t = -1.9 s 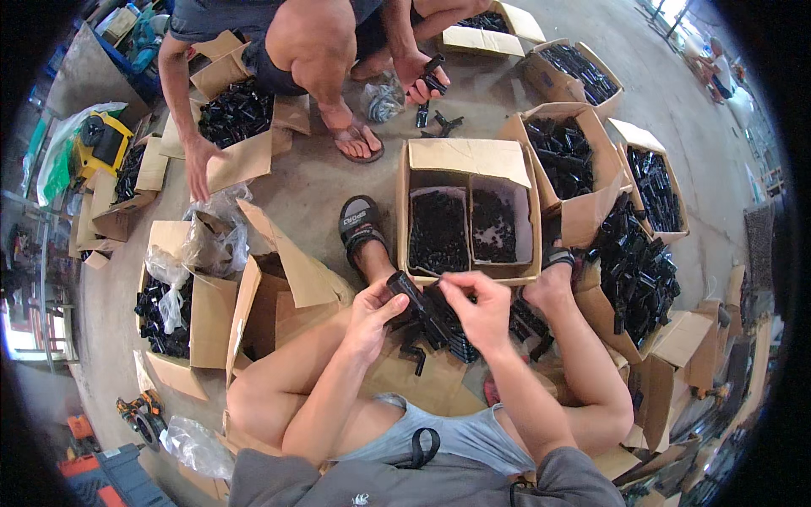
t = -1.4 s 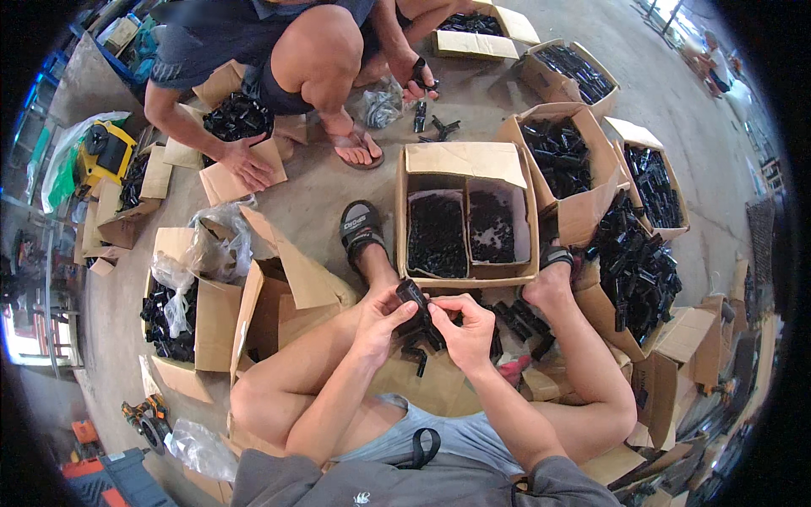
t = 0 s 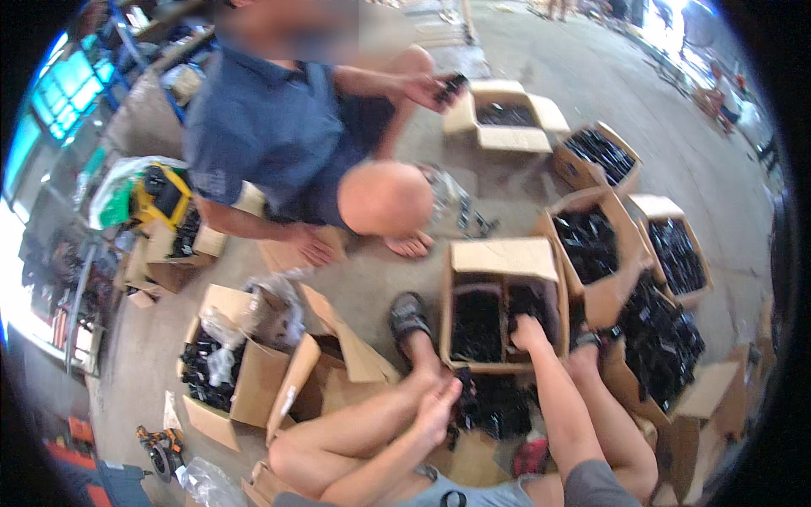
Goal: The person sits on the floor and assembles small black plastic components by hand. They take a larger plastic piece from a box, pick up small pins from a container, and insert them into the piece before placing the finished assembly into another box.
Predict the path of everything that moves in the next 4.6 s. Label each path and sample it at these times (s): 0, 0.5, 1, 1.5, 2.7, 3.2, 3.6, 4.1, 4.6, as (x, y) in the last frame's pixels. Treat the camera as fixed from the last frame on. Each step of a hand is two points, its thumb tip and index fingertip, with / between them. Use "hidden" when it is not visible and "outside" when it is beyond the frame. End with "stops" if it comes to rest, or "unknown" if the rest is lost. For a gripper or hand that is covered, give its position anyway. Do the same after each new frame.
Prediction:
black plastic joint assembly: (461, 384) (461, 381) (453, 378) (453, 377) (447, 371) stops
left hand: (457, 383)/(466, 382) (457, 380)/(461, 379) (451, 376)/(452, 371) stops
right hand: (517, 332)/(517, 325) (520, 327)/(519, 323) (486, 378)/(488, 370) (467, 386)/(470, 378) stops

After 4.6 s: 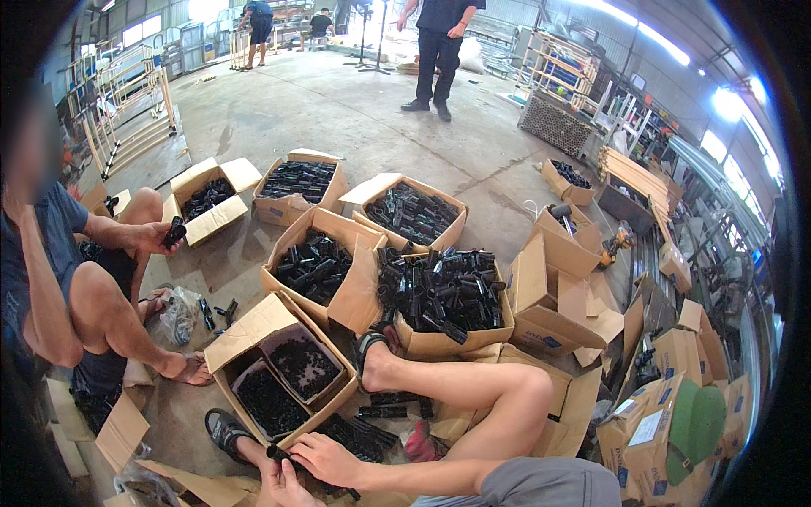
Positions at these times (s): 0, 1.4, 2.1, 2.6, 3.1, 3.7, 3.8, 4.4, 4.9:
black plastic joint assembly: (278, 455) (293, 452) (304, 445) (322, 444) (342, 423) (285, 457) (253, 466) (276, 459) (285, 457)
left hand: (288, 460)/(281, 454) (297, 460)/(292, 458) (307, 449)/(304, 446) (308, 442)/(306, 439) (361, 445)/(363, 435) (290, 466)/(284, 466) (273, 478)/(267, 481) (283, 485)/(270, 473) (295, 481)/(282, 467)
right hand: (297, 458)/(294, 450) (304, 457)/(305, 447) (310, 446)/(315, 443) (328, 450)/(317, 436) (352, 420)/(344, 409) (318, 375)/(315, 371) (316, 378)/(314, 374) (299, 409)/(295, 410) (294, 401)/(283, 398)

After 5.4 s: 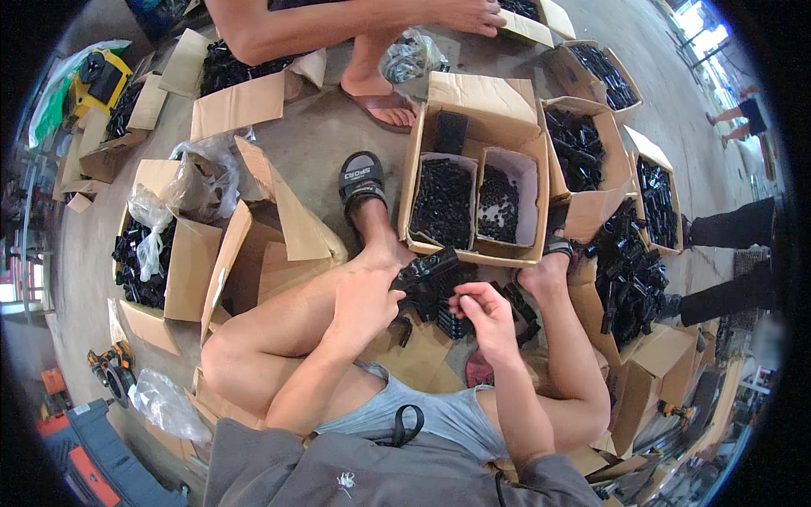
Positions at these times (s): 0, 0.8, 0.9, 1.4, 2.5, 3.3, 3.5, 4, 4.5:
black plastic joint assembly: (424, 271) (421, 300) (423, 300) (421, 289) (424, 251) (419, 246) (424, 248) (420, 248) (422, 241)
left hand: (400, 294)/(396, 273) (411, 308)/(412, 282) (411, 307)/(413, 280) (411, 303)/(415, 275) (407, 268)/(418, 267) (406, 268)/(417, 266) (409, 269)/(420, 265) (411, 268)/(419, 259) (414, 267)/(423, 257)
right hand: (463, 297)/(458, 288) (429, 299)/(428, 291) (430, 298)/(429, 291) (427, 302)/(427, 294) (480, 215)/(478, 207) (477, 218)/(475, 211) (473, 220)/(473, 211) (467, 213)/(470, 214) (486, 231)/(483, 214)

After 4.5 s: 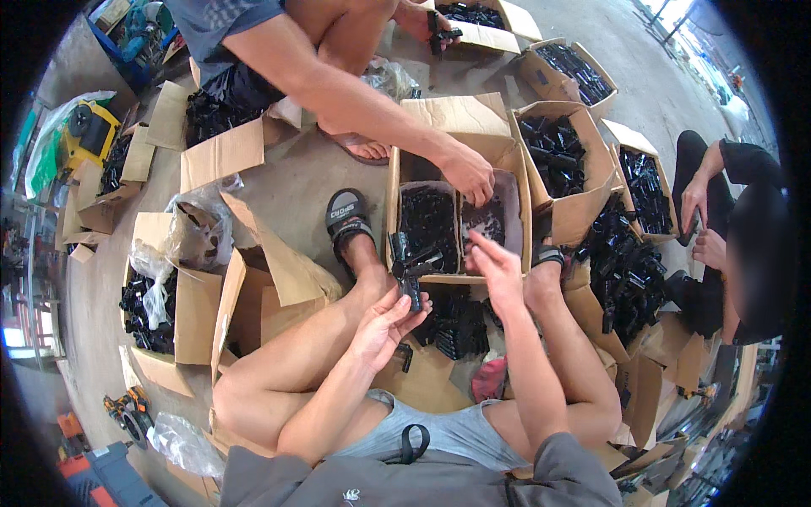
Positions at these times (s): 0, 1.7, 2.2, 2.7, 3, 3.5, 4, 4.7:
black plastic joint assembly: (411, 270) (424, 282) (425, 281) (414, 280) (417, 288) (414, 282) (417, 281) (447, 279)
left hand: (405, 297)/(414, 286) (426, 310)/(425, 286) (426, 310)/(425, 286) (420, 314)/(419, 293) (420, 314)/(420, 295) (420, 315)/(419, 292) (419, 315)/(418, 293) (443, 316)/(444, 292)
right hand: (474, 252)/(469, 236) (435, 296)/(439, 289) (435, 296)/(436, 293) (427, 299)/(432, 292) (429, 301)/(431, 298) (424, 297)/(428, 293) (426, 296)/(428, 296) (452, 295)/(458, 293)

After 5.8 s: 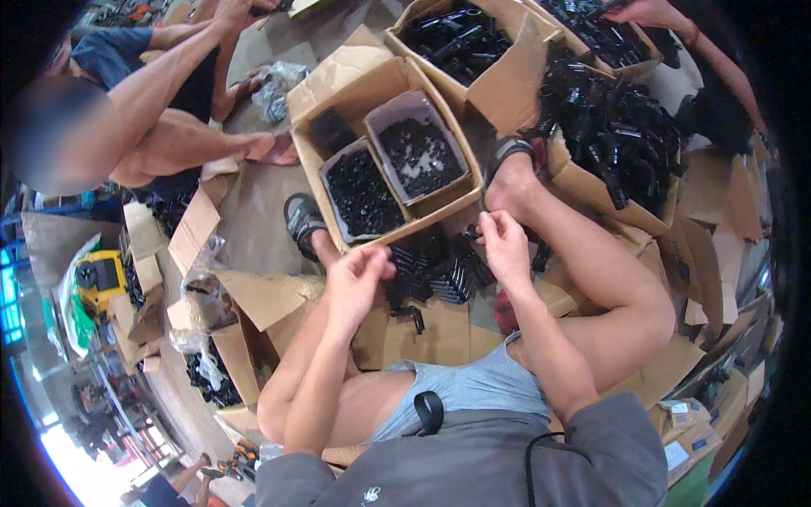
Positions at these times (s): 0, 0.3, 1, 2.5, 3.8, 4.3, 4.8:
black L-shaped plastic piece: (413, 316) (415, 317) (396, 278) (390, 269) (305, 260) (299, 268) (302, 289)
black plastic joint bracket: hidden (439, 260) (445, 268) (431, 266) (309, 232) (329, 239) (349, 259)
left hand: (382, 256)/(388, 254) (406, 325)/(405, 313) (411, 286)/(421, 271) (409, 284)/(424, 277) (306, 268)/(317, 245) (327, 278)/(329, 258) (342, 294)/(326, 268)
right hand: (483, 216)/(480, 227) (437, 285)/(428, 272) (437, 265)/(436, 249) (418, 277)/(418, 268) (332, 237)/(330, 224) (328, 263)/(325, 255) (343, 285)/(342, 274)

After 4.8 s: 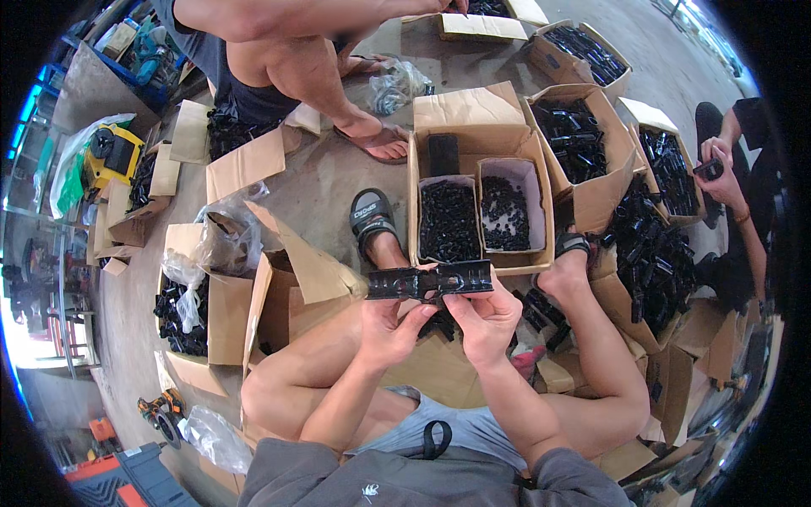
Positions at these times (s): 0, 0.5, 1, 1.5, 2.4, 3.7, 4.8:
black L-shaped plastic piece: (400, 284) (419, 279) (433, 274) (410, 272) (419, 274) (415, 271) (422, 271)
black plastic joint bracket: (460, 278) (434, 264) (444, 265) (420, 279) (441, 259) (448, 261) (456, 260)
left hand: (433, 305)/(430, 275) (438, 290)/(424, 279) (428, 277)/(430, 268) (406, 275)/(408, 265) (424, 282)/(419, 274) (433, 288)/(422, 280) (442, 286)/(436, 274)
right hand: (442, 298)/(450, 288) (437, 277)/(438, 272) (443, 273)/(450, 263) (490, 225)/(488, 225) (456, 268)/(459, 265) (445, 276)/(450, 273) (455, 274)/(457, 271)

